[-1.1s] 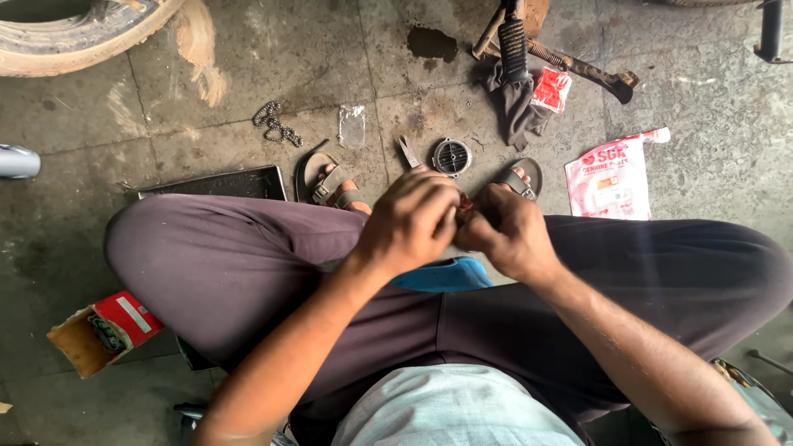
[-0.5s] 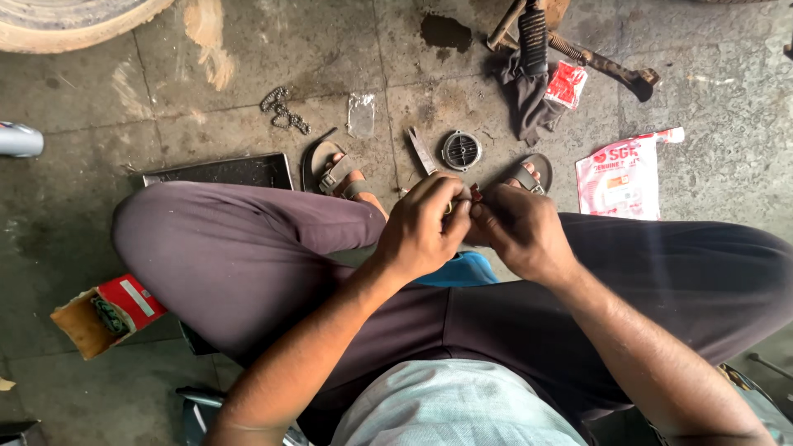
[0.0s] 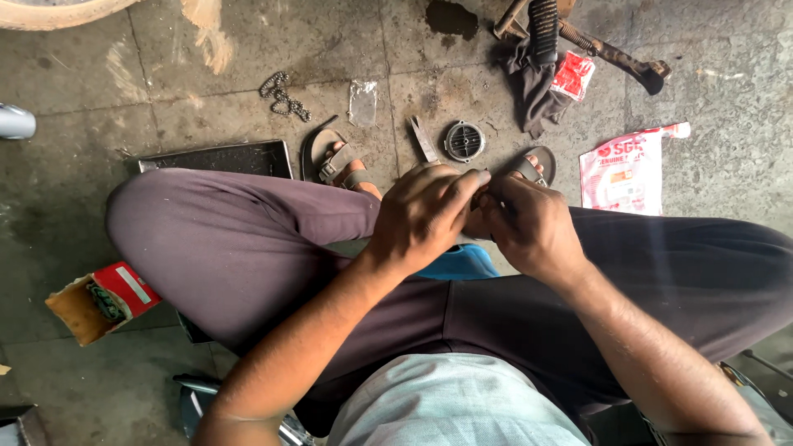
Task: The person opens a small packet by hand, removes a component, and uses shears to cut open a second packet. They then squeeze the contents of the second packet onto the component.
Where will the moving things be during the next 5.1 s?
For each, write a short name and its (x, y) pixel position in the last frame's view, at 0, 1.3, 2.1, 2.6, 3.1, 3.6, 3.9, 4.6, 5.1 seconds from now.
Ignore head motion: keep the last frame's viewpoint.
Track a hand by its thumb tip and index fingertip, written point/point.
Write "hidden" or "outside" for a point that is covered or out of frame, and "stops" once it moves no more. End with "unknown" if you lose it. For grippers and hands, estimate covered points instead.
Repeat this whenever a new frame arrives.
small red packet: (478, 198) (476, 196) (485, 191) (483, 199) (480, 197) (486, 202) (490, 205) (499, 213) (492, 216)
left hand: (472, 192)/(484, 170) (468, 194)/(466, 182) (478, 200)/(477, 189) (470, 198)/(465, 197) (469, 204)/(469, 189) (471, 212)/(463, 206) (464, 212)/(463, 208) (486, 214)/(491, 196) (479, 208)/(486, 204)
right hand: (486, 202)/(490, 195) (478, 217)/(486, 210) (491, 206)/(492, 209) (478, 213)/(490, 221) (480, 212)/(485, 204) (476, 227)/(480, 221) (472, 232)/(480, 223) (513, 217)/(507, 233) (515, 220)/(505, 230)

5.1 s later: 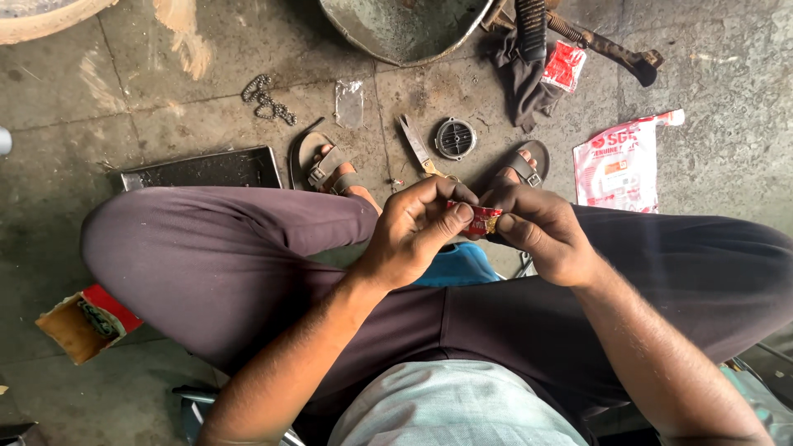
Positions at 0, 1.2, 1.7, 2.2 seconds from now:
small red packet: (478, 219) outside hidden hidden
right hand: (502, 223)/(493, 232) outside outside (682, 217)/(679, 224)

